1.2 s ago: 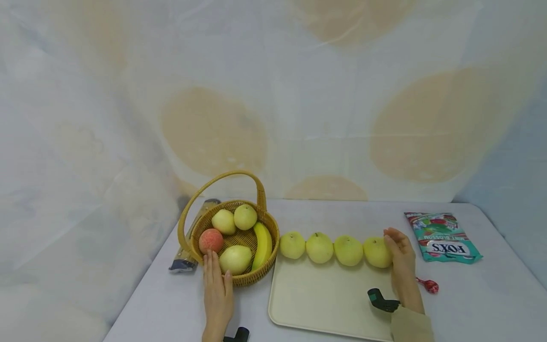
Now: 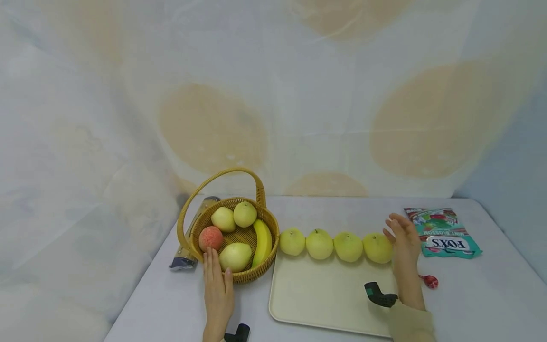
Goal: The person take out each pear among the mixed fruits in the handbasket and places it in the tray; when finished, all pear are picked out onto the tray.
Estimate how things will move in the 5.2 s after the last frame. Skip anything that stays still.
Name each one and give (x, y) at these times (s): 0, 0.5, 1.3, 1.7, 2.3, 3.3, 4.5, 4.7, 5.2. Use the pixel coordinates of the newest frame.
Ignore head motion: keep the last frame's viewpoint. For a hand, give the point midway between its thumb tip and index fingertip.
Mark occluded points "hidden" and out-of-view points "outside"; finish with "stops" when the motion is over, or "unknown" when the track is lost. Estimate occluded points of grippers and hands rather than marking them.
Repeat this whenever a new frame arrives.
large oval pale yellow pear: (235, 256) (235, 256) (235, 256) (235, 256) (235, 256) (232, 258) (231, 250) (232, 246) (246, 240)
right hand: (391, 215) (336, 211) (271, 229) (259, 226) (250, 222) (231, 241) (227, 244) (231, 238) (247, 231)

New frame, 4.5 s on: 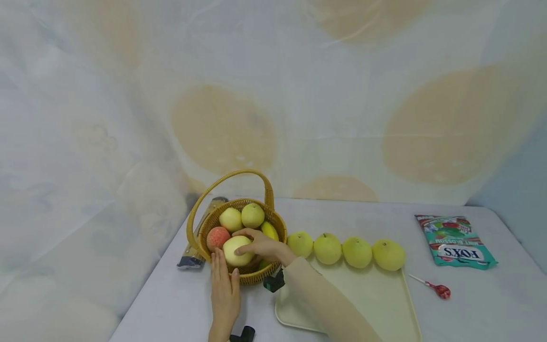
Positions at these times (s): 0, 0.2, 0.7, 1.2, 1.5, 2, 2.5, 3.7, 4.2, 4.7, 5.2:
large oval pale yellow pear: (238, 251) (240, 247) (254, 242) (273, 246) (281, 254) (294, 266) (302, 275) (300, 279) (290, 278) (293, 274) (294, 272)
right hand: (235, 245) (238, 240) (255, 233) (273, 237) (282, 244) (294, 255) (303, 264) (313, 274) (293, 272) (296, 273) (308, 247)

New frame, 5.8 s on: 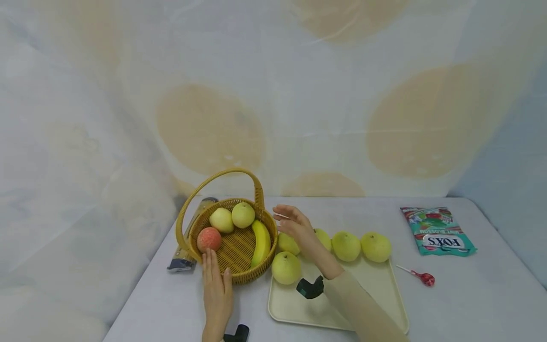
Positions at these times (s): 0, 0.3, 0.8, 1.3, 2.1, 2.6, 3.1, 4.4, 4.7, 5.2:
right hand: (280, 214) (270, 211) (263, 209) (256, 204) (249, 203) (243, 205) (238, 205) (236, 213) (233, 211) (240, 210)

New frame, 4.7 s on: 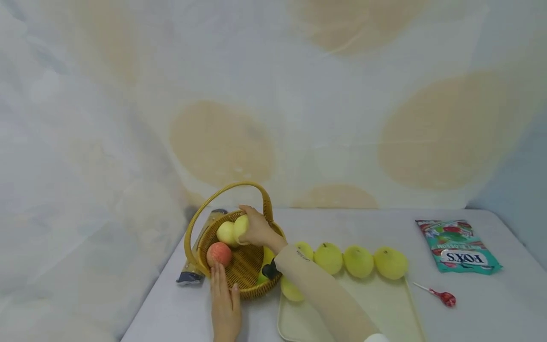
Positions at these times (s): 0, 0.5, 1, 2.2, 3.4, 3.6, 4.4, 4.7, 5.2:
round yellow-green pear: (245, 229) (253, 230) (261, 228) (309, 233) (330, 259) (330, 264) (333, 278) (332, 281) (326, 285)
right hand: (241, 222) (249, 221) (258, 219) (305, 229) (329, 254) (330, 259) (331, 271) (328, 276) (322, 282)

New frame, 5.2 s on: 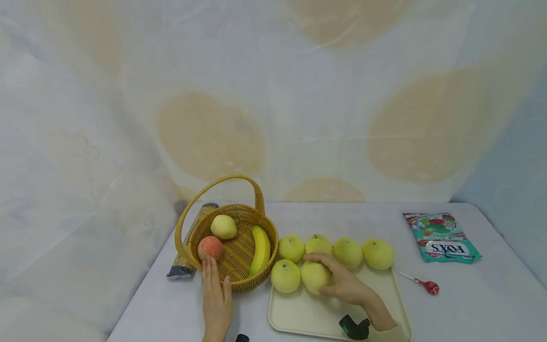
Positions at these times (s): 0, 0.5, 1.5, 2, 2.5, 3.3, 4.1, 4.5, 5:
right hand: (313, 274) (315, 272) (313, 260) (298, 242) (275, 229) (263, 227) (251, 222) (245, 215) (244, 215)

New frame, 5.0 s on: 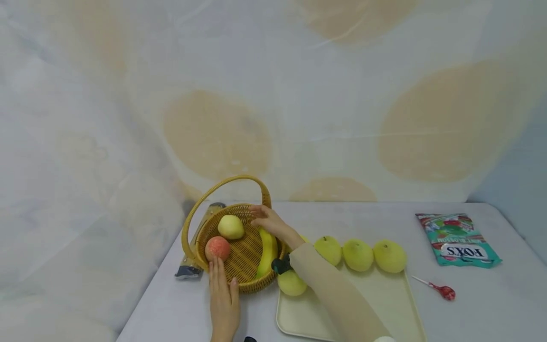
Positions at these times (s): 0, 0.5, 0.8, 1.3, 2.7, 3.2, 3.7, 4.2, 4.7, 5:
small pale yellow pear: (231, 227) (231, 227) (231, 227) (231, 227) (224, 226) (228, 227) (227, 219) (235, 215) (251, 213) (273, 208)
right hand: (251, 215) (251, 214) (250, 213) (246, 213) (226, 222) (228, 226) (227, 216) (234, 210) (252, 206) (274, 202)

